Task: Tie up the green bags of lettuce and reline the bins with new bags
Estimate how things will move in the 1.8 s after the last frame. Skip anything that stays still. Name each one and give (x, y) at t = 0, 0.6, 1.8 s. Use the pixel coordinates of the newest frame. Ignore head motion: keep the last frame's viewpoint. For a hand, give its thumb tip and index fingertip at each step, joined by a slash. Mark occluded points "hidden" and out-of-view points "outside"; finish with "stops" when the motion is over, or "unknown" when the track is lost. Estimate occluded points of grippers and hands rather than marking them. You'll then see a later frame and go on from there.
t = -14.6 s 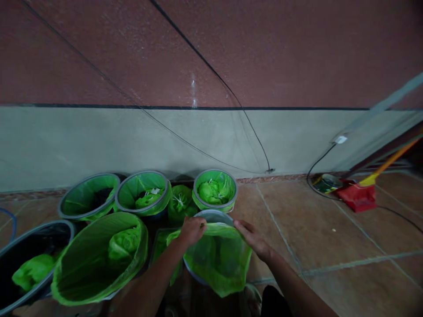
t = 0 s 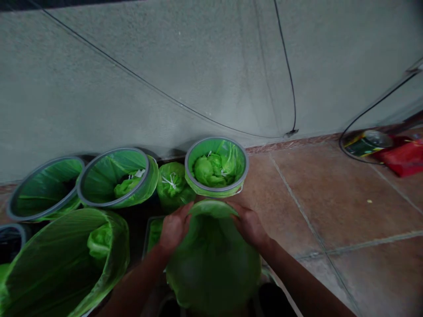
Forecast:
left hand: (190, 215)/(194, 204) (202, 198)/(204, 206) (194, 213)/(196, 214)
right hand: (230, 215)/(225, 202) (237, 207)/(236, 214) (239, 219)/(236, 220)

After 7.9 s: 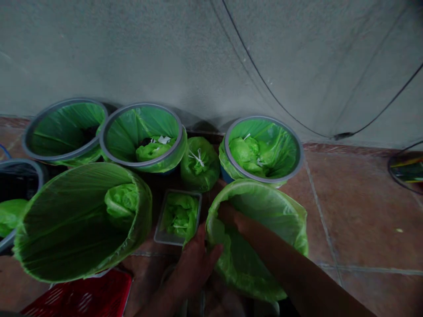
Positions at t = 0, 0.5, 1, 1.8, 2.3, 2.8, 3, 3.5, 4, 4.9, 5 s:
green plastic bin liner: (256, 238) (257, 241) (254, 237) (255, 238) (251, 240) (243, 238) (249, 238) (248, 238) (258, 237) (255, 247) (255, 248)
light gray round bin: (254, 244) (257, 243) (253, 239) (255, 241) (251, 242) (244, 240) (249, 240) (248, 240) (258, 239) (255, 249) (255, 250)
left hand: (220, 244)/(212, 222) (206, 231)/(199, 217) (228, 182)/(225, 189) (224, 190)/(217, 176) (247, 182)/(240, 185) unknown

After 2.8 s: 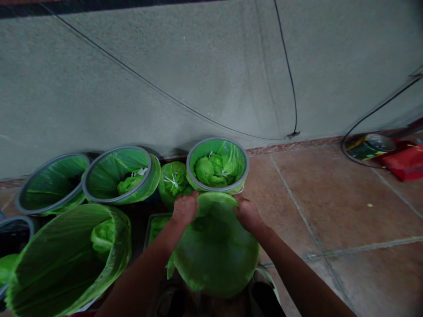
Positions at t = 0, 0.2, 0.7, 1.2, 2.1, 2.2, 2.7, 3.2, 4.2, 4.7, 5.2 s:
green plastic bin liner: (215, 245) (216, 243) (217, 244) (221, 241) (220, 251) (221, 251) (218, 251) (217, 252) (226, 252) stops
light gray round bin: (216, 247) (216, 245) (217, 246) (222, 243) (220, 253) (221, 253) (218, 252) (217, 253) (226, 254) stops
right hand: (235, 207)/(230, 200) (229, 207)/(231, 194) (225, 199)/(225, 197) (246, 213)/(248, 216) (226, 205)/(222, 201) (227, 206)/(223, 201) (266, 211)/(265, 210) (250, 236)/(250, 223) (236, 195)/(234, 196) (237, 207)/(233, 208) (246, 197)/(241, 198)

